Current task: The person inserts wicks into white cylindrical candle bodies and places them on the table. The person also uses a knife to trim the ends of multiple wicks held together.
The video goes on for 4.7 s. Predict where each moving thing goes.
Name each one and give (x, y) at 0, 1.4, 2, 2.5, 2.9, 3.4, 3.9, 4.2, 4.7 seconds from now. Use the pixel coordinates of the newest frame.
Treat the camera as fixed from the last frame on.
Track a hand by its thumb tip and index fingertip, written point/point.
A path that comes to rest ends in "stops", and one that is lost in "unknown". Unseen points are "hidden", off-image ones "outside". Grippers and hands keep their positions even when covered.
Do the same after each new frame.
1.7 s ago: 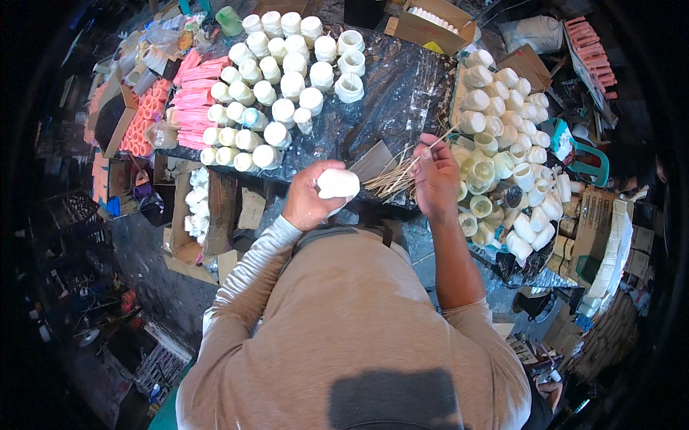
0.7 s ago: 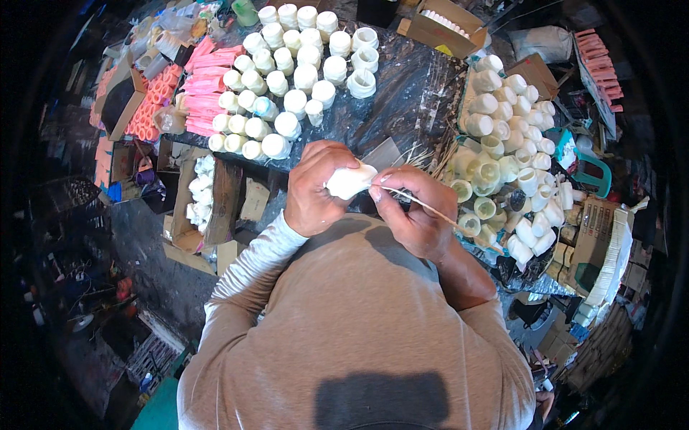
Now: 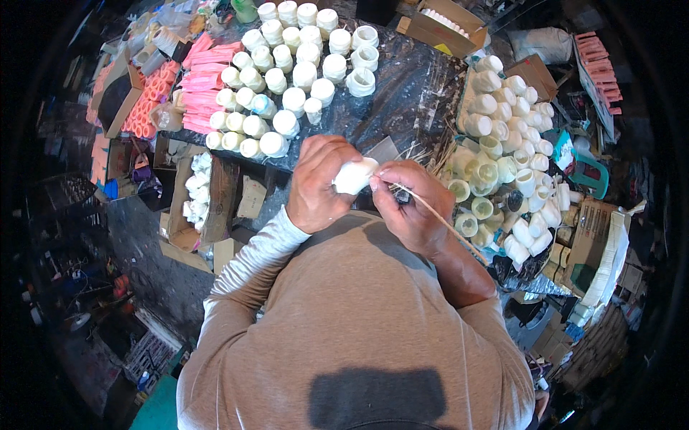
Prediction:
white cylindrical candle mold: (354, 176) (374, 188) (357, 190) (338, 182) (336, 168) (339, 164) (353, 169) (357, 167) (364, 165)
thin stiff wick: (433, 211) (434, 151) (406, 144) (434, 146) (387, 165) (459, 170) (440, 166) (365, 167) (448, 159)
left hand: (359, 179)/(357, 156) (374, 173)/(372, 169) (359, 168)/(356, 167) (344, 194)/(353, 163) (343, 175)/(347, 155) (337, 170)/(338, 150) (347, 177)/(350, 148) (353, 177)/(352, 147) (364, 175)/(366, 142)
right hand: (374, 184)/(383, 173) (390, 168)/(399, 155) (459, 118)/(452, 107) (468, 120)/(462, 114) (395, 173)/(387, 159) (372, 189)/(369, 165) (362, 187)/(364, 176) (385, 187)/(389, 183) (376, 180)/(379, 173)

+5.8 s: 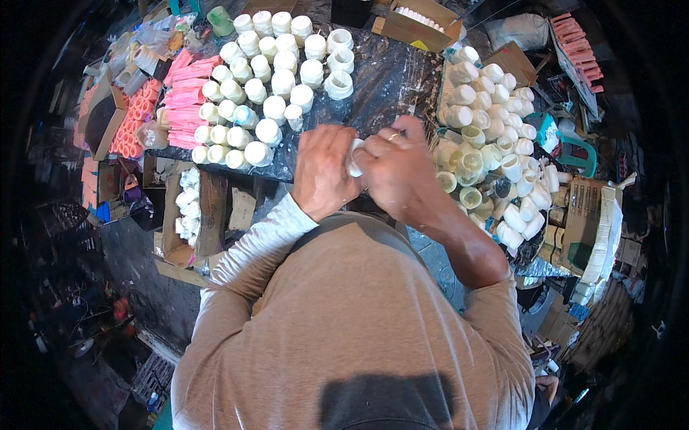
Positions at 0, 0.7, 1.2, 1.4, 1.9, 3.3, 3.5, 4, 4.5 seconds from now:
white cylindrical candle mold: (354, 158) (332, 135) (356, 137) (353, 148) (330, 117) (334, 108) stops
left hand: (359, 169)/(353, 134) (306, 113)/(330, 111) (325, 136)/(343, 134) (333, 154)/(340, 152) (324, 133)/(320, 122) (338, 130)/(319, 108) (343, 132)/(326, 110) (341, 129)/(319, 105) (337, 132)/(323, 108)
right hand: (372, 167)/(371, 161) (371, 170)/(381, 149) (381, 148)/(381, 145) (372, 148)/(375, 145) (338, 119)/(342, 102) (346, 123)/(347, 106) (346, 124)/(345, 112) (347, 118)/(346, 105) (350, 114)/(348, 109)

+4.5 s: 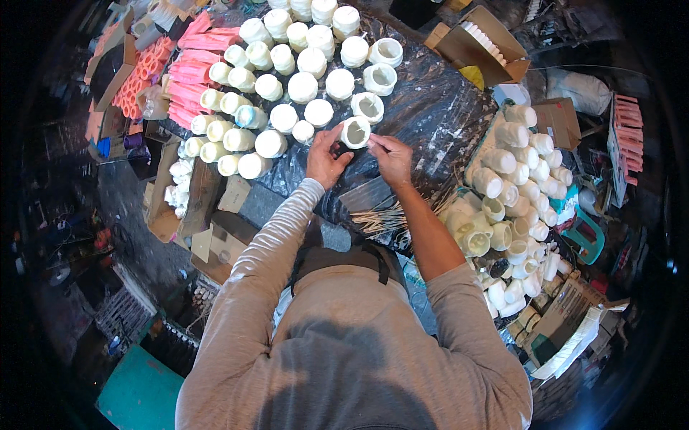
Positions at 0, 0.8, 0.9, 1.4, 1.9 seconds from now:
left hand: (350, 158)/(343, 125) (349, 156)/(335, 119) (349, 157)/(336, 121) (349, 158)/(327, 127) (341, 157)/(321, 134)
right hand: (370, 142)/(370, 134) (370, 147)/(372, 136) (368, 146)/(371, 134) (359, 151)/(367, 136) (360, 178)/(366, 171)

